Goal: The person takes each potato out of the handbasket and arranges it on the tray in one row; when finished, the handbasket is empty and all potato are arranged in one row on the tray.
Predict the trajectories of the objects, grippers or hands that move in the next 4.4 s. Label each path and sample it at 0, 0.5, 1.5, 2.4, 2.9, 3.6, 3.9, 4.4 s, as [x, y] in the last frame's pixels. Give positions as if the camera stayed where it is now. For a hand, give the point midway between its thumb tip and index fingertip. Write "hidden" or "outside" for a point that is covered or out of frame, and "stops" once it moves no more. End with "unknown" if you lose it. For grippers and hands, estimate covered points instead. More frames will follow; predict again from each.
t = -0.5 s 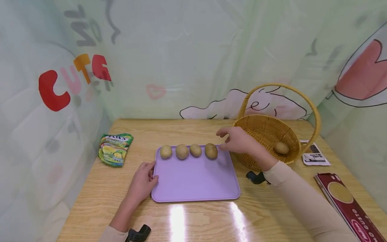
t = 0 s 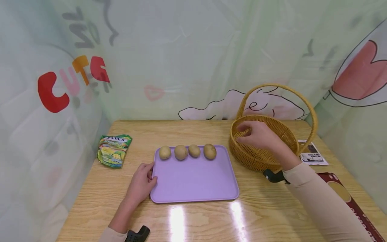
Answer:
oval brown potato: hidden hidden hidden [252, 138] [237, 136] [221, 147] [219, 149] [216, 152]
right hand: [246, 135] [266, 133] [281, 147] [257, 136] [243, 136] [228, 146] [226, 147] [224, 148]

